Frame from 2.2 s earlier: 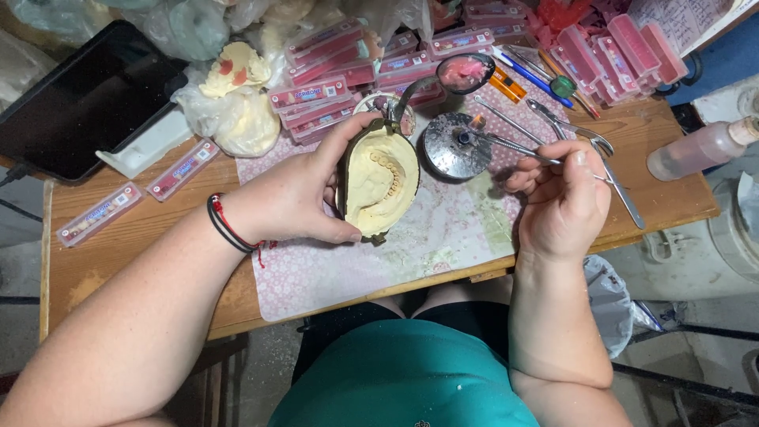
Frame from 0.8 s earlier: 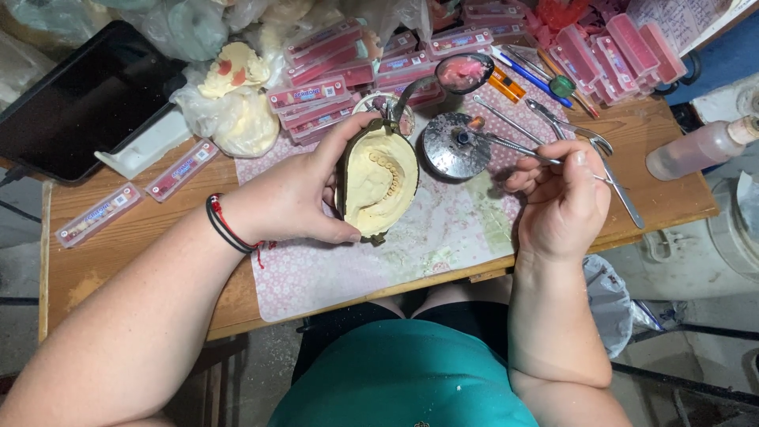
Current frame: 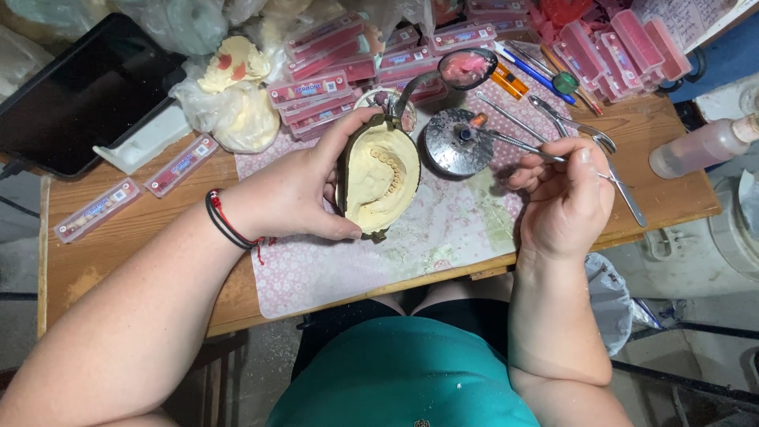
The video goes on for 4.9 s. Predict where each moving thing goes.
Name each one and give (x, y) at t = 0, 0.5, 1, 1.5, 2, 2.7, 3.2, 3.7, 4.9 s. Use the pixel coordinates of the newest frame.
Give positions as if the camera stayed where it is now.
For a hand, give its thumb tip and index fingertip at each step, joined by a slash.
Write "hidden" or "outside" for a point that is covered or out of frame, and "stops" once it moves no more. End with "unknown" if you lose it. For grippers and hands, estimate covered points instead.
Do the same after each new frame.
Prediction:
thin double-ended metal wax carver: (554, 157) (467, 230) (459, 234) (436, 232) (432, 225) (432, 228) (449, 197) (455, 217) (460, 219)
right hand: (582, 149)/(549, 150) (488, 235)/(466, 227) (471, 236)/(451, 230) (426, 220)/(421, 235) (415, 209)/(405, 224) (419, 223)/(401, 220) (438, 187)/(416, 199) (455, 215)/(425, 202) (468, 221)/(438, 213)

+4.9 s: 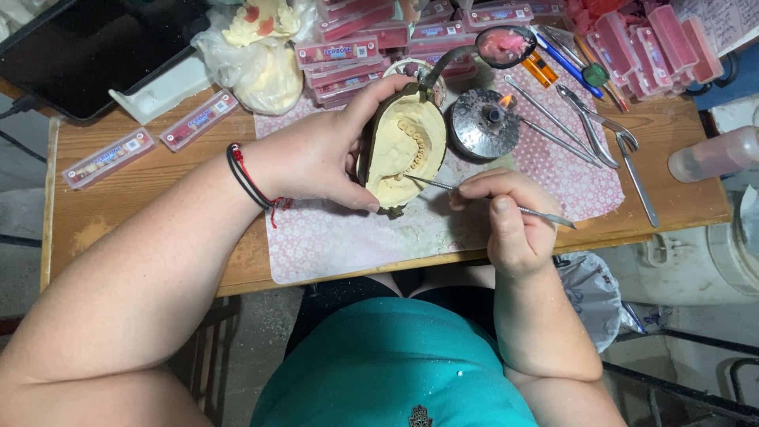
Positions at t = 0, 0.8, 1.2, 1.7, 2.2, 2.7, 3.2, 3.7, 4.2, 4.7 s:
thin double-ended metal wax carver: (487, 198) (489, 202) (487, 203) (470, 202) (496, 213) (486, 216) (585, 151) (580, 140) (574, 143) (576, 145)
right hand: (498, 199)/(464, 191) (497, 203)/(466, 195) (494, 205)/(463, 196) (476, 205)/(449, 196) (511, 212)/(485, 211) (498, 218)/(476, 215) (610, 143)/(573, 145) (615, 133)/(576, 133) (605, 141)/(572, 135) (612, 140)/(573, 138)

